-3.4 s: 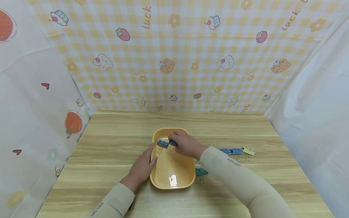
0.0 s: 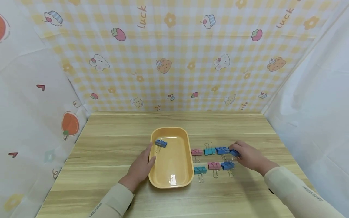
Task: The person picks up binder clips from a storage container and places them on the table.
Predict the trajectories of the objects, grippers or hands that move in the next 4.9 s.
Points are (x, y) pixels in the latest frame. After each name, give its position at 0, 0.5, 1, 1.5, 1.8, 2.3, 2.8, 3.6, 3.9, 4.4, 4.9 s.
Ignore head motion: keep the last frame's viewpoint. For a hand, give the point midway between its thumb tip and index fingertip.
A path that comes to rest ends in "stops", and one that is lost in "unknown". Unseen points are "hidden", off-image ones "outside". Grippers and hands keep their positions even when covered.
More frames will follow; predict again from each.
blue binder clip: (234, 153) (241, 159) (242, 162) stops
right hand: (233, 155) (238, 160) (239, 163) (238, 167) (237, 167) (236, 165) (236, 166) (237, 165) (236, 164) (232, 162) (228, 157)

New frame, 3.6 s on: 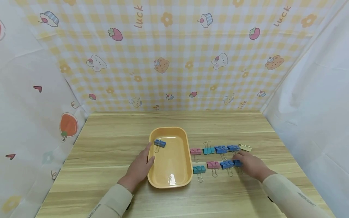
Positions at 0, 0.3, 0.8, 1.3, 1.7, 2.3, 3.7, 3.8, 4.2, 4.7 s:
right hand: (236, 164) (235, 163) (231, 161) (227, 156) (221, 151) (204, 145) (167, 140) (165, 141) (161, 142) (157, 144)

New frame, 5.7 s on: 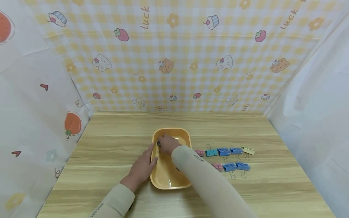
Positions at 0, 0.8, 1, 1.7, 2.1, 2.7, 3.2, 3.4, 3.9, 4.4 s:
blue binder clip: (159, 144) hidden hidden hidden hidden hidden (167, 142) (169, 140) (179, 138) (191, 139)
right hand: (157, 146) (157, 148) (155, 147) (158, 149) (159, 146) (162, 146) (166, 143) (167, 141) (177, 140) (188, 140)

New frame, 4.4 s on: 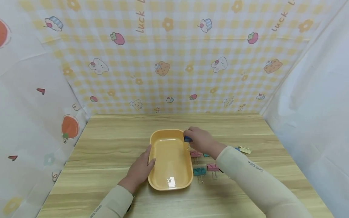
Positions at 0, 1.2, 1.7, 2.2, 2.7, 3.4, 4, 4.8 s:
blue binder clip: (188, 139) (222, 143) (233, 148) (241, 152) (249, 158) (254, 162) (253, 164) (252, 165)
right hand: (185, 141) (219, 145) (230, 150) (239, 154) (246, 160) (252, 164) (252, 166) (249, 167)

